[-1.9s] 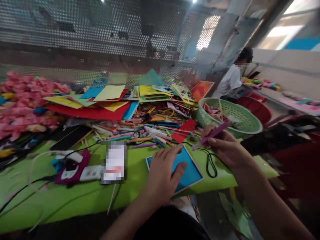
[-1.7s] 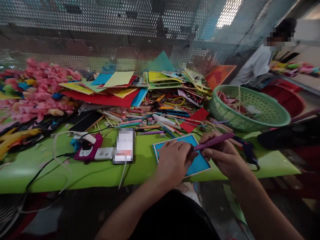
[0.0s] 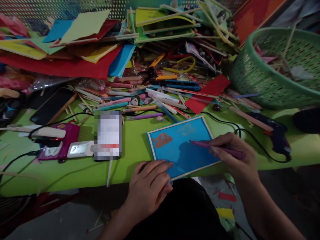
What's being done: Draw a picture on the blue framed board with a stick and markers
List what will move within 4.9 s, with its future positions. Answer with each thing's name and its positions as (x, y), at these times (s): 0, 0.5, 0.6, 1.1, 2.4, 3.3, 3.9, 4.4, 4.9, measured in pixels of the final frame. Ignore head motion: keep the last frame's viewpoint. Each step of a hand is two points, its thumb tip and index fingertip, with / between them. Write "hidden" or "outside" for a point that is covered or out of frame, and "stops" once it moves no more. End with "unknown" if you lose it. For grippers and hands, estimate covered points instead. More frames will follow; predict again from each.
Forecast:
purple marker: (218, 149) (216, 149) (216, 149) (214, 149) (217, 147) (221, 147) (227, 150) (236, 142) (233, 147)
right hand: (210, 146)/(211, 146) (208, 147)/(209, 147) (208, 147)/(208, 148) (207, 147)/(208, 147) (212, 145)/(212, 146) (216, 144)/(216, 146) (220, 145)/(221, 148) (224, 142)/(226, 136) (221, 142)/(222, 143)

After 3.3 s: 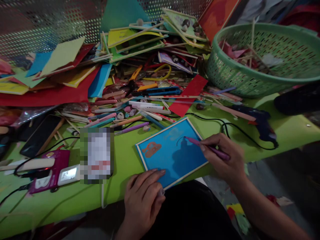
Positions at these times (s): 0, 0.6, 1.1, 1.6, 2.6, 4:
purple marker: (207, 147) (213, 149) (219, 140) (219, 145) (217, 147) (211, 143)
right hand: (203, 145)/(203, 147) (207, 145)/(208, 148) (209, 142)/(210, 136) (207, 142)/(209, 142) (207, 145)/(208, 147) (202, 142)/(203, 141)

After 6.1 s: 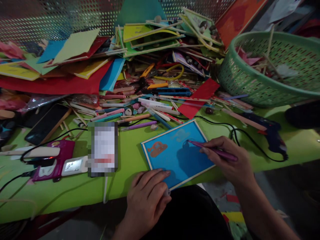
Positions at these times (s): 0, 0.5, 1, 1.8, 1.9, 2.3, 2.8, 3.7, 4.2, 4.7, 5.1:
purple marker: (213, 150) (214, 150) (215, 151) (214, 150) (214, 150) (215, 150) (215, 150) (216, 150) (219, 151) (222, 152) (223, 154)
right hand: (203, 149)/(204, 147) (204, 149)/(206, 148) (204, 149)/(206, 149) (204, 149)/(205, 148) (204, 149)/(206, 149) (205, 149)/(207, 148) (205, 149)/(207, 148) (206, 148)/(208, 148) (209, 147)/(211, 149) (211, 147)/(213, 150) (211, 151)/(213, 152)

